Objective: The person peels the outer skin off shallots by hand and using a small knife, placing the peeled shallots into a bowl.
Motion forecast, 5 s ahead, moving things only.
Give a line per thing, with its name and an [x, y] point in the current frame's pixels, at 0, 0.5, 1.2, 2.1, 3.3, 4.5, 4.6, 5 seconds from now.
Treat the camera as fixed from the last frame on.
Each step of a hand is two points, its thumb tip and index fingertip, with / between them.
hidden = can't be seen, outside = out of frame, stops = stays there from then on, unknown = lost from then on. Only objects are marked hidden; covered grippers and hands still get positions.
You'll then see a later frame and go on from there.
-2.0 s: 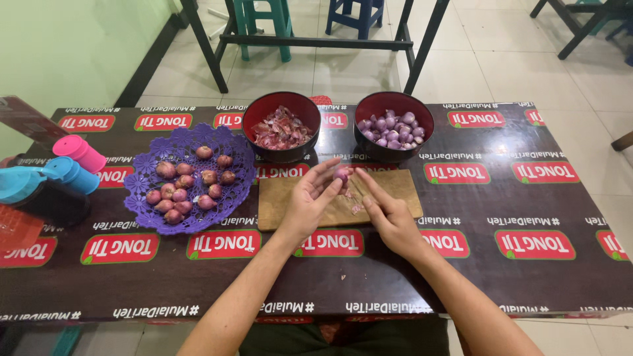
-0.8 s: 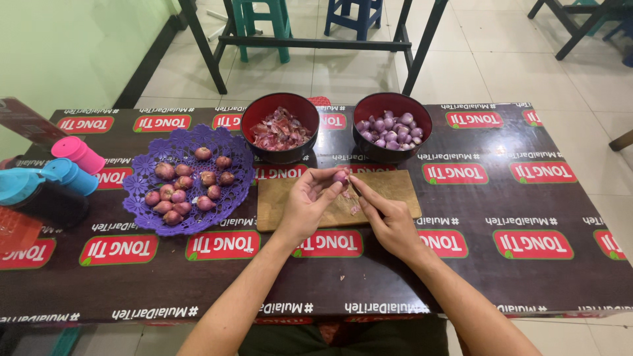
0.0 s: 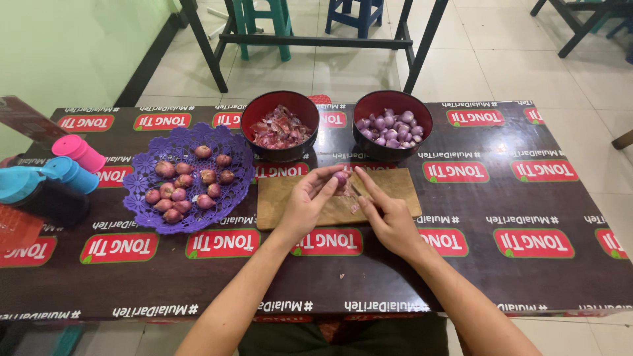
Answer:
small red-handled knife: [359, 193] [357, 190] [362, 188] [372, 182] [369, 187] [360, 187] [359, 191] [366, 184]
left hand: [338, 180]/[341, 165] [338, 180]/[345, 163] [348, 189]/[340, 168] [347, 190]/[341, 176] [333, 176]/[333, 157] [339, 179]/[342, 161] stops
right hand: [365, 201]/[359, 171] [361, 197]/[352, 175] [364, 193]/[353, 169] [375, 190]/[366, 166] [361, 198]/[364, 183] stops

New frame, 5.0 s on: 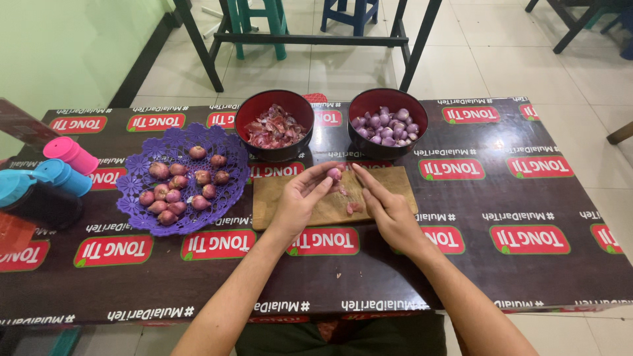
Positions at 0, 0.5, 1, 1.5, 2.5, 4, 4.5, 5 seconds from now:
small red-handled knife: [361, 183] [355, 189] [352, 190] [357, 190] [358, 189] [350, 194] stops
left hand: [333, 179]/[334, 160] [338, 186]/[337, 163] [324, 174]/[323, 154] [323, 171]/[331, 157] [325, 175]/[328, 163] [342, 190]/[334, 159] [338, 185]/[337, 161] [334, 183]/[332, 158]
right hand: [360, 199]/[347, 167] [360, 198]/[345, 172] [361, 199]/[350, 170] [368, 189]/[351, 176] [353, 196]/[349, 204] [357, 203]/[345, 174] [357, 203]/[345, 174] [354, 202]/[338, 178]

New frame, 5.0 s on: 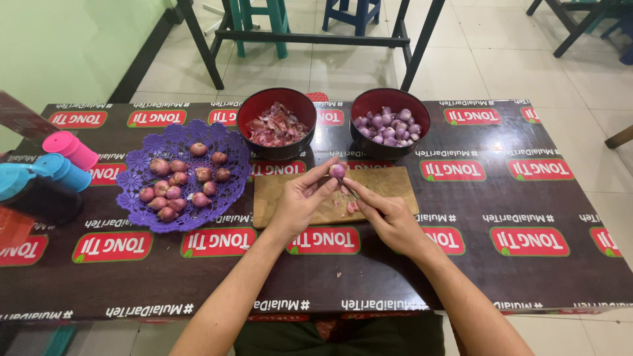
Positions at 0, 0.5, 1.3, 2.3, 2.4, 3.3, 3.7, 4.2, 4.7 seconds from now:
left hand: [337, 182]/[335, 157] [334, 179]/[334, 158] [340, 183]/[338, 164] stops
right hand: [356, 202]/[341, 177] [357, 201]/[344, 179] [363, 203]/[346, 183] [359, 200]/[346, 176] [368, 199]/[355, 176] [357, 204]/[342, 178] [363, 201]/[349, 174] [359, 201]/[344, 176] [360, 199]/[349, 168]

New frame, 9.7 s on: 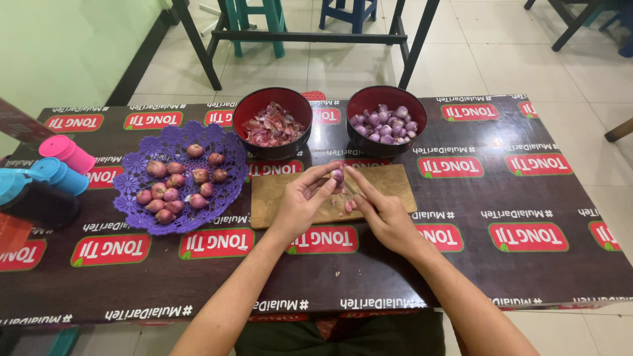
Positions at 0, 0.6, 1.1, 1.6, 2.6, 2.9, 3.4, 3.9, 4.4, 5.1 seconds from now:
small purple shallot: [336, 176] [337, 176] [338, 177] [339, 177] [338, 178] [339, 178] [336, 174] [329, 171] [334, 177] [321, 165]
left hand: [333, 181]/[337, 163] [334, 181]/[337, 161] [339, 180]/[337, 162] [337, 183]/[338, 165] [335, 183]/[338, 165] [336, 182]/[338, 165] [332, 178]/[334, 159] [324, 174]/[328, 157] [334, 181]/[335, 164] [319, 171]/[319, 154]

